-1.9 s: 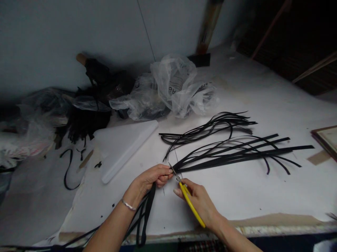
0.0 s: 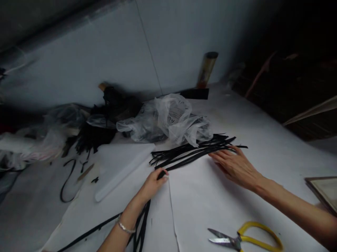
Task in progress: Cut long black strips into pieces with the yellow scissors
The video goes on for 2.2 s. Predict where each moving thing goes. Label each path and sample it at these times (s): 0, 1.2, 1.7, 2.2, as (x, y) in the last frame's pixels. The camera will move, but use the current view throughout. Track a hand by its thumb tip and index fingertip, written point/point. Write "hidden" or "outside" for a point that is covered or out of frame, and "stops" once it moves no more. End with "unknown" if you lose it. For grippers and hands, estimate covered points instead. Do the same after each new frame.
bundle of long black strips: (147, 204) outside outside hidden
bunch of cut black strips: (200, 153) outside hidden hidden
left hand: (167, 179)/(167, 175) outside unknown
right hand: (217, 161)/(208, 156) outside unknown

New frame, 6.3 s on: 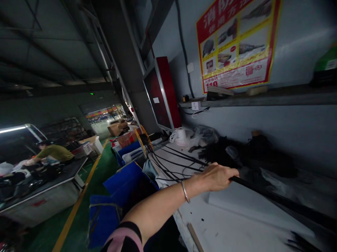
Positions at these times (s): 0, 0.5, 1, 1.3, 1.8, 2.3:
bundle of long black strips: (237, 180) (234, 209) outside hidden hidden hidden
left hand: (232, 179)/(239, 180) (222, 202)/(228, 207) (242, 238)/(252, 237) unknown

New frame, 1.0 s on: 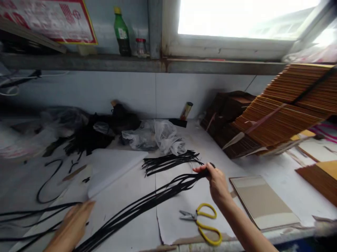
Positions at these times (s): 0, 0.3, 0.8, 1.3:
bundle of long black strips: (150, 202) (179, 188) (207, 191) (195, 199)
left hand: (104, 211)/(114, 197) (192, 167)/(196, 165) (206, 196)/(206, 207) (186, 207)/(183, 217)
right hand: (209, 161)/(202, 169) (206, 163)/(195, 172) (229, 168)/(216, 171) (220, 177)/(208, 179)

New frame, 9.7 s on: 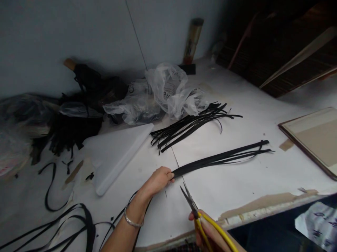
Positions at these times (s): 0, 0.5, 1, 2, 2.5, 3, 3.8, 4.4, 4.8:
yellow-handled scissors: hidden (190, 203) (188, 200) (187, 198) (187, 198) (185, 194) (236, 207) (258, 183) (258, 183)
bundle of long black strips: (176, 174) (174, 174) (174, 172) (171, 172) (171, 173) (171, 172) (187, 189) (179, 194) (172, 171)
bunch of cut black strips: hidden hidden hidden hidden hidden hidden (216, 159) (218, 154) (199, 126)
left hand: (172, 176)/(172, 182) (177, 176)/(174, 184) (177, 173)/(173, 181) (175, 173)/(171, 180) (176, 174)/(171, 181) (176, 173)/(172, 181) (192, 185)/(189, 197) (199, 167)/(195, 177) (185, 141)/(181, 146)

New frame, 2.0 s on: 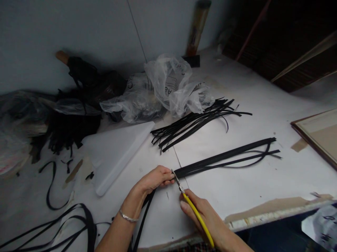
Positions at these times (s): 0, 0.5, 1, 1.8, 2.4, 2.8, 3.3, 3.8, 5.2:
yellow-handled scissors: (190, 202) (190, 202) (188, 198) (243, 212) (267, 186) stops
bundle of long black strips: (173, 175) (173, 176) (173, 175) (191, 194) (182, 199) (174, 174) (195, 189) outside hidden
bunch of cut black strips: hidden hidden hidden (222, 160) (224, 155) (203, 124) (211, 115) hidden hidden
left hand: (178, 176)/(174, 183) (178, 177)/(174, 184) (178, 176)/(174, 184) (196, 191)/(193, 202) (204, 170)/(198, 179) (189, 142)/(183, 146) (203, 153)/(196, 151) (215, 186)/(205, 175) unknown
right hand: (179, 202)/(184, 208) (182, 201)/(183, 206) (178, 196)/(182, 202) (255, 228)/(234, 201) (254, 153)/(241, 141) (222, 119)/(221, 120) (228, 142)/(216, 149) (217, 179)/(209, 185) unknown

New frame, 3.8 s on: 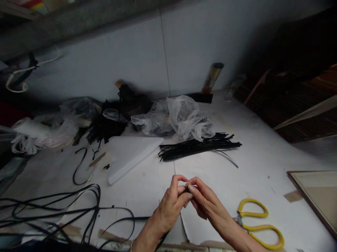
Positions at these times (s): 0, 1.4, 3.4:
bundle of long black strips: (167, 230) outside outside
left hand: (190, 192)/(187, 184) outside outside
right hand: (189, 184)/(188, 191) outside/(147, 226) outside

